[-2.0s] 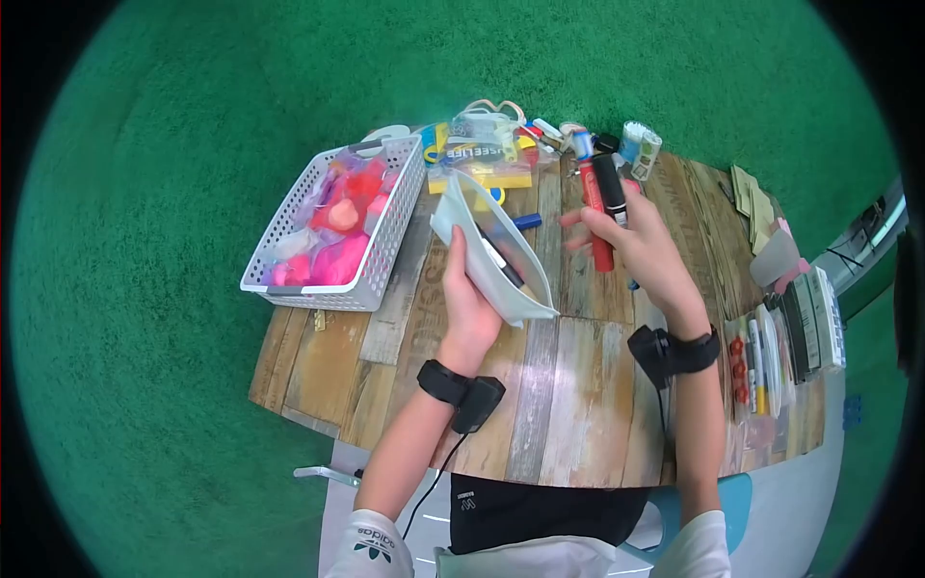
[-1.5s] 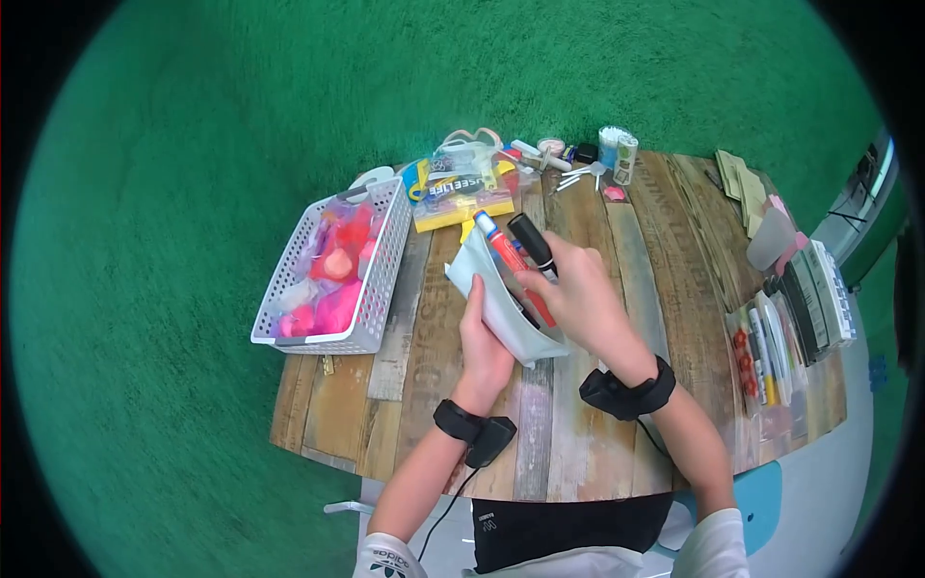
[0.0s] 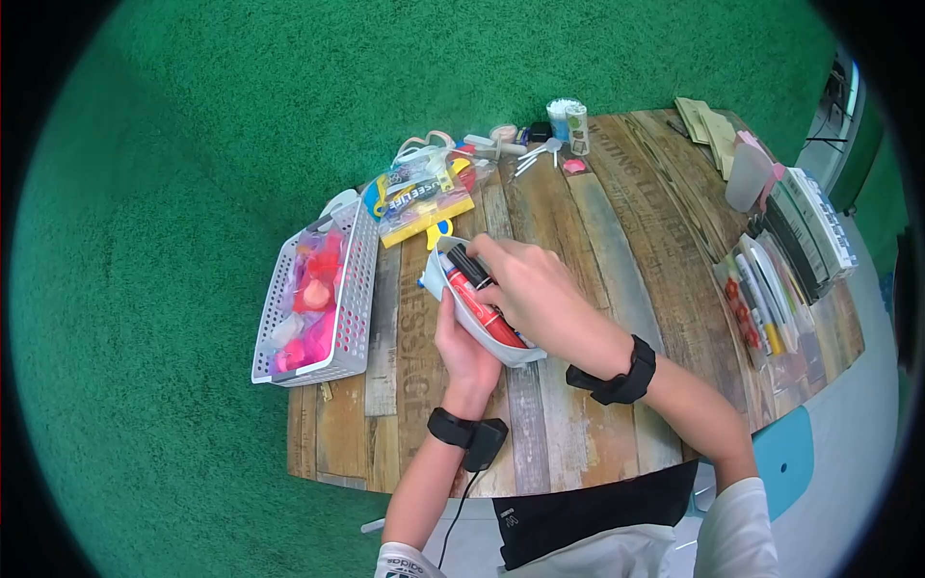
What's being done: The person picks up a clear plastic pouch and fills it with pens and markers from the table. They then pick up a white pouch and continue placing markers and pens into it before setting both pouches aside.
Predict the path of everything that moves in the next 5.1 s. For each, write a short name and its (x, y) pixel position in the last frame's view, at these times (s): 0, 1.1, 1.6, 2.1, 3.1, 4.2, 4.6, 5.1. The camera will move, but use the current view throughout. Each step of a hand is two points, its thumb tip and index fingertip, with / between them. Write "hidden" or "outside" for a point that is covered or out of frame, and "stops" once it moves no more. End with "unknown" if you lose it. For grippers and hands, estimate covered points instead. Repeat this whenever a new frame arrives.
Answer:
white pouch with clear flowered front: (477, 306) (487, 301) (485, 303) (482, 302) (489, 313) (484, 309) (453, 303) (447, 301)
red and black markers: (478, 293) (488, 301) (487, 303) (484, 303) hidden hidden (454, 296) (447, 295)
left hand: (442, 292)/(468, 268) (460, 292)/(482, 275) (457, 292)/(488, 272) (456, 296)/(481, 279) (446, 293)/(503, 262) (457, 290)/(492, 269) (448, 280)/(466, 262) (445, 281)/(454, 267)
right hand: (485, 293)/(483, 257) (497, 269)/(516, 276) (485, 289)/(493, 299) (484, 287)/(493, 291) (511, 227)/(516, 242) (489, 248)/(506, 233) (500, 310)/(515, 297) (510, 315)/(510, 303)

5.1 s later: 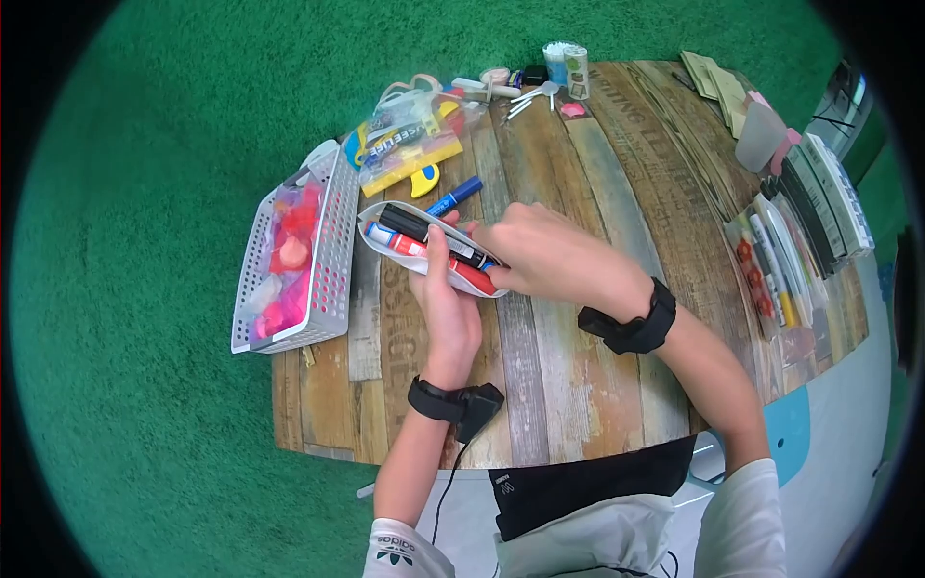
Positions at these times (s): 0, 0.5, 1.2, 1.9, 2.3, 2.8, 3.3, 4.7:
white pouch with clear flowered front: (432, 251) (425, 256) (437, 234) (429, 228) (426, 227) (445, 238) (476, 255) (463, 257)
red and black markers: (432, 244) (423, 248) (433, 228) (428, 222) (424, 219) (441, 228) (478, 256) (477, 284)
left hand: (429, 228)/(440, 214) (421, 228)/(428, 220) (475, 237)/(444, 212) (470, 230)/(435, 207) (470, 231)/(434, 207) (467, 242)/(465, 221) (478, 232)/(469, 215) (480, 244)/(460, 223)
right hand: (505, 266)/(504, 253) (494, 260)/(493, 248) (502, 251)/(487, 233) (498, 250)/(512, 245) (497, 265)/(503, 260) (487, 243)/(503, 239) (473, 204)/(488, 204) (475, 244)/(481, 233)

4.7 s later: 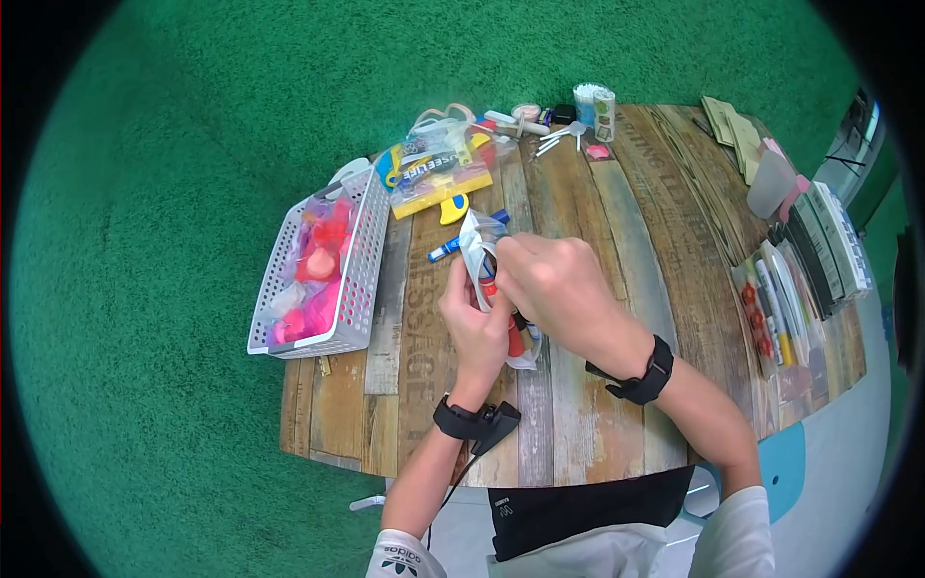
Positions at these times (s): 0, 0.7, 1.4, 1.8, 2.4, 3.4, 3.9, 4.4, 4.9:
white pouch with clear flowered front: (494, 286) (504, 294) (518, 291) (408, 276) (448, 271) (470, 275) (484, 273) (486, 273) (493, 273)
red and black markers: (504, 312) (513, 313) (519, 291) (402, 277) (458, 269) (479, 290) (497, 289) (502, 292) (523, 292)
blue marker: (460, 241) (460, 241) (460, 241) (460, 241) (479, 198) (478, 271) (494, 267) (498, 264) (512, 262)
left hand: (511, 276)/(493, 254) (510, 275)/(506, 271) (498, 274)/(535, 270) (387, 272)/(419, 252) (406, 266)/(430, 244) (433, 263)/(466, 246) (448, 261)/(479, 245) stops
right hand: (507, 275)/(514, 266) (512, 259)/(522, 254) (520, 214)/(531, 227) (494, 228)/(494, 215) (500, 224)/(500, 207) (475, 281)/(477, 268) (489, 268)/(496, 255) (496, 271)/(507, 266) (505, 269)/(523, 257)

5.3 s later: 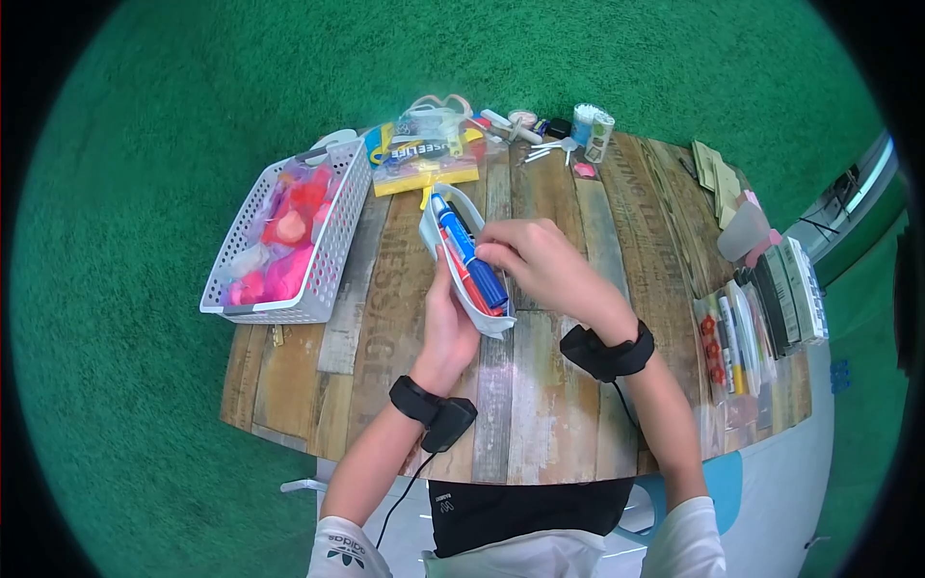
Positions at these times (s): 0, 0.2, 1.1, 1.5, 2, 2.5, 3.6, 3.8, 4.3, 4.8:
white pouch with clear flowered front: (467, 262) (468, 263) (478, 264) (480, 268) (483, 272) (479, 267) (510, 280) (485, 265) (576, 311) (708, 361)
red and black markers: (465, 279) (461, 272) (484, 295) (482, 283) (490, 285) (481, 280) (507, 291) hidden hidden hidden
blue marker: (468, 251) (468, 257) (486, 261) (489, 261) (501, 264) (488, 256) (523, 277) (501, 251) (619, 316) (737, 360)
left hand: (435, 250)/(470, 238) (434, 249)/(472, 237) (451, 251)/(481, 244) (449, 254)/(488, 248) (455, 253)/(492, 246) (447, 252)/(482, 241) (486, 263)/(513, 253) (466, 253)/(496, 241) (548, 299)/(575, 291) (678, 384)/(679, 384)
right hand: (482, 252)/(490, 248) (481, 263)/(493, 259) (493, 275)/(511, 274) (499, 279)/(518, 284) (504, 285)/(531, 283) (490, 271)/(495, 238) (511, 218)/(519, 214) (512, 275)/(530, 256) (605, 357)/(612, 316) (719, 383)/(733, 365)

